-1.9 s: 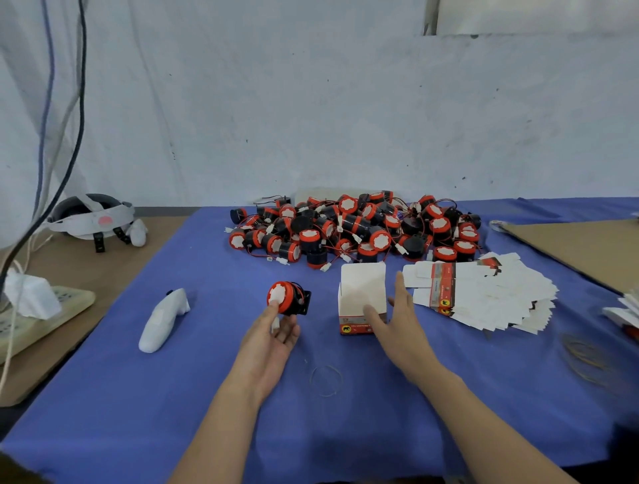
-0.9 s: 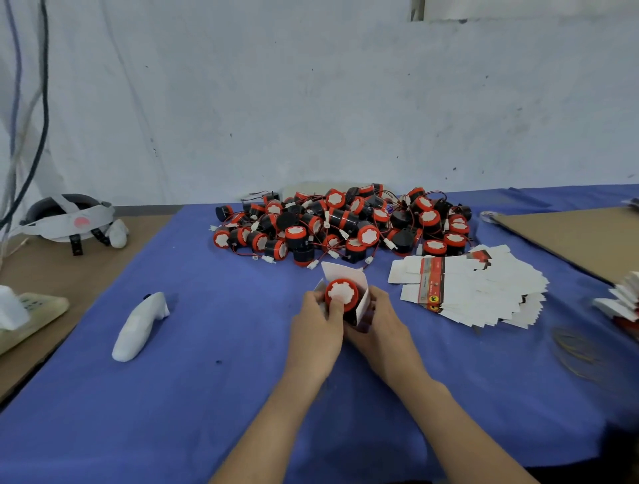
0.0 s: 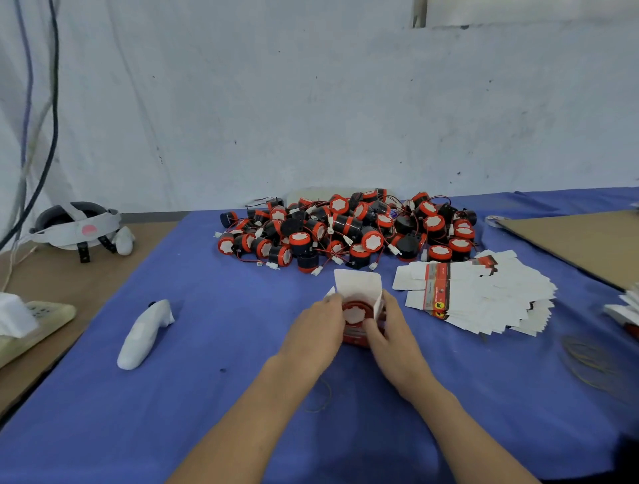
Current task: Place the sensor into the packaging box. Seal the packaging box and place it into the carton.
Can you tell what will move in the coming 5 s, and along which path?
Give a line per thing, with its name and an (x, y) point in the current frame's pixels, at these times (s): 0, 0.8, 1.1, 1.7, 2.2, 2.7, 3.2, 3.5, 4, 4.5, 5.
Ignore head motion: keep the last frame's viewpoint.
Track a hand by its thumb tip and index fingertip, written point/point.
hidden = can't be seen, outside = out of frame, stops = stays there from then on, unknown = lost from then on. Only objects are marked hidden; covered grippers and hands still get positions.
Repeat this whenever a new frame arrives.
red and black round sensor: (355, 314) (363, 324) (362, 325) (362, 326) (344, 332) (344, 332) (344, 332) (344, 332) hidden hidden hidden
red and white packaging box: (357, 319) (362, 328) (361, 330) (360, 332) (355, 333) (341, 334) (344, 334) (347, 338) (350, 338) (348, 344) (346, 346)
left hand: (334, 312)/(339, 304) (351, 313)/(358, 299) (349, 315)/(350, 302) (340, 324)/(358, 306) (327, 334)/(333, 323) (317, 331)/(315, 335) (320, 330)/(314, 342) (314, 326)/(318, 311) (331, 331)/(335, 327) (330, 348)/(339, 330) (340, 347)/(341, 329)
right hand: (364, 316)/(359, 291) (377, 309)/(375, 308) (377, 311)/(374, 307) (374, 313)/(372, 307) (370, 310)/(365, 304) (374, 309)/(354, 304) (366, 308)/(348, 310) (363, 309)/(351, 305) (361, 322)/(358, 318) (355, 342)/(344, 316) (352, 349)/(340, 323)

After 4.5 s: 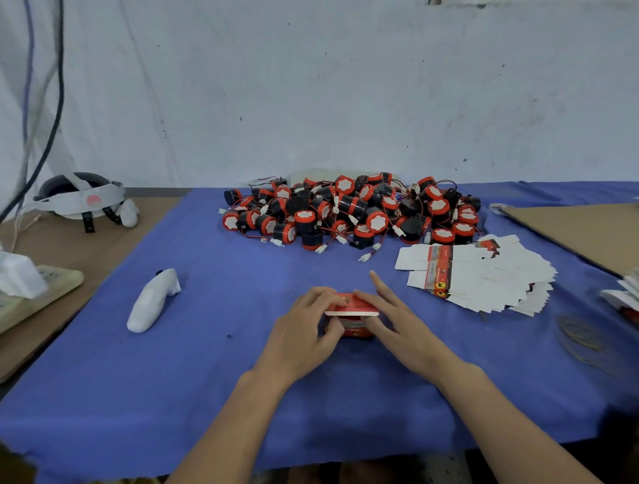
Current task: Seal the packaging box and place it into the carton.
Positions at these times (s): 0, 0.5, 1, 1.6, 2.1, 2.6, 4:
left hand: (335, 318)/(344, 302) (344, 318)/(345, 302) (341, 308)/(341, 301) (336, 310)/(340, 301) (334, 320)/(340, 310) (337, 323)/(348, 311) (324, 286)/(336, 296)
right hand: (359, 314)/(349, 290) (355, 320)/(344, 296) (366, 303)/(349, 298) (361, 317)/(346, 297) (361, 326)/(345, 300) (361, 333)/(346, 301) (358, 287)/(342, 295)

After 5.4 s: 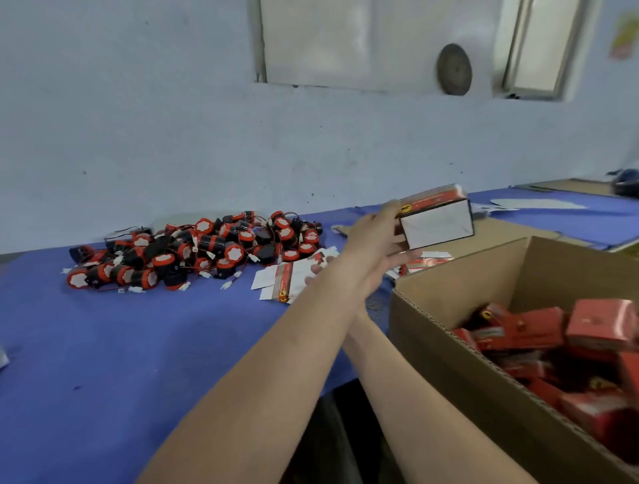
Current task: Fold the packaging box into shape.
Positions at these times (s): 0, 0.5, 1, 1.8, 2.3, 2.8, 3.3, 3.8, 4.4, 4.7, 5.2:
red and white packaging box: (435, 217) (500, 347) hidden hidden hidden hidden hidden hidden hidden hidden hidden
red and white packaging box: (284, 281) (284, 281) (284, 281) (277, 282) (235, 309) (236, 313) (222, 309) (224, 302) (200, 303) (206, 301) (243, 296)
left hand: (399, 204)/(414, 217) (316, 233)/(331, 237) (201, 314)/(198, 304) (193, 320)/(194, 311) (204, 320)/(207, 305) (227, 327)/(216, 311) (228, 323)/(218, 304) (209, 309)/(213, 304) (164, 305)/(180, 310) (170, 305)/(183, 308) (234, 330)/(237, 299)

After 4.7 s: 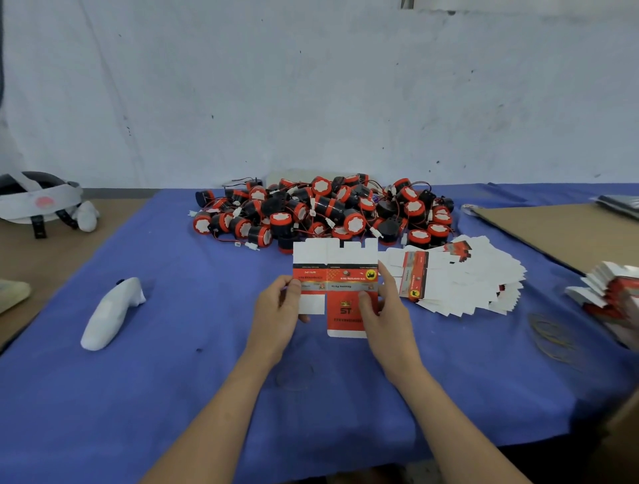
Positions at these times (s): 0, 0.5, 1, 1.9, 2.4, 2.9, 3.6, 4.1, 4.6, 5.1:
red and white packaging box: (336, 285) (385, 289) (382, 290) (374, 279) (351, 280) (350, 281) (356, 278) (354, 283) (344, 295) (343, 297)
left hand: (294, 279)/(307, 285) (371, 333)/(376, 291) (382, 319)/(374, 284) (372, 307)/(370, 249) (350, 283)/(340, 230) (325, 284)/(325, 238) (329, 283)/(326, 260) stops
right hand: (361, 289)/(376, 256) (381, 288)/(351, 277) (399, 276)/(362, 278) (366, 290)/(348, 280) (349, 301)/(333, 273) (363, 274)/(338, 272) (336, 298)/(389, 244) (344, 297)/(382, 246) (337, 303)/(349, 263) (333, 305)/(349, 262)

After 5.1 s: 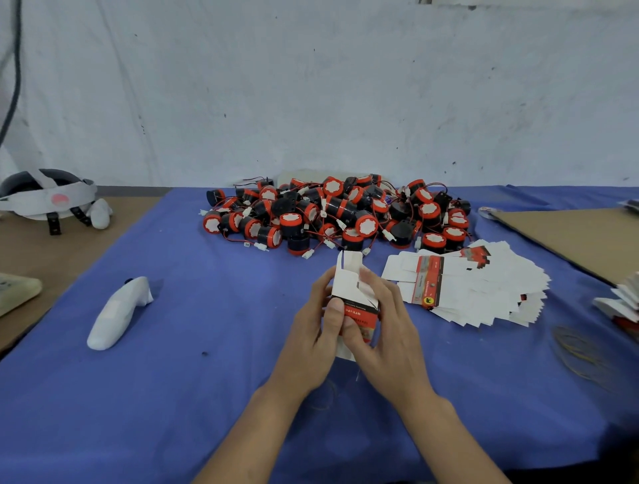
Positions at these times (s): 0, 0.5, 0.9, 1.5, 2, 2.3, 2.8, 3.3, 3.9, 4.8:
red and white packaging box: (354, 306) (353, 308) (350, 314) (337, 320) (340, 323) (340, 321) (348, 322) (342, 324) (329, 302) (310, 299)
left hand: (338, 291)/(341, 266) (337, 291)/(341, 268) (336, 295)/(354, 283) (329, 321)/(346, 299) (333, 312)/(345, 291) (308, 276)/(341, 273) (344, 299)/(357, 293) (346, 315)/(351, 284) (306, 279)/(330, 278) (308, 286)/(291, 251)
right hand: (343, 314)/(361, 268) (338, 323)/(349, 290) (338, 329)/(346, 301) (325, 339)/(343, 282) (326, 339)/(336, 309) (329, 333)/(337, 308) (326, 339)/(346, 291) (320, 342)/(338, 283) (323, 327)/(345, 270) (326, 331)/(338, 287)

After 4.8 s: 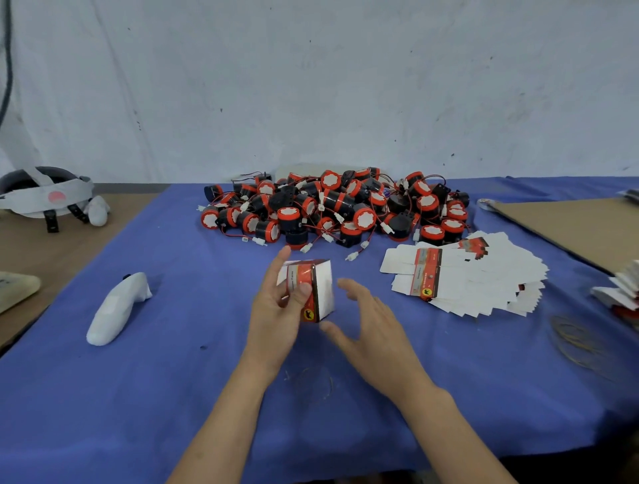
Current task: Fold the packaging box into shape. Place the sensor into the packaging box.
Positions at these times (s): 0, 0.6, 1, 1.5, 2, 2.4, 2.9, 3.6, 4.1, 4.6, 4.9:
red and white packaging box: (308, 290) (347, 292) (359, 283) stops
red and black round sensor: (289, 219) (289, 219) (289, 219) (296, 216) (267, 249) (304, 291) (341, 303) (362, 289) (356, 290) (365, 302) (363, 319)
left hand: (306, 278)/(287, 243) (335, 309)/(349, 278) (275, 235)/(272, 223) (305, 216)/(275, 203) (259, 241)/(267, 247) (291, 284)/(310, 274) (316, 317)/(321, 283) (306, 295)/(320, 317) (330, 308)/(333, 322) (335, 314)/(336, 323) (284, 291)/(288, 298)
right hand: (324, 322)/(336, 279) (355, 294)/(366, 266) (405, 275)/(403, 262) (415, 277)/(406, 262) (410, 278)/(407, 265) (340, 302)/(344, 270) (325, 325)/(331, 293) (357, 297)/(381, 287) (378, 288)/(357, 285) (384, 291)/(359, 289) (376, 298)/(344, 298)

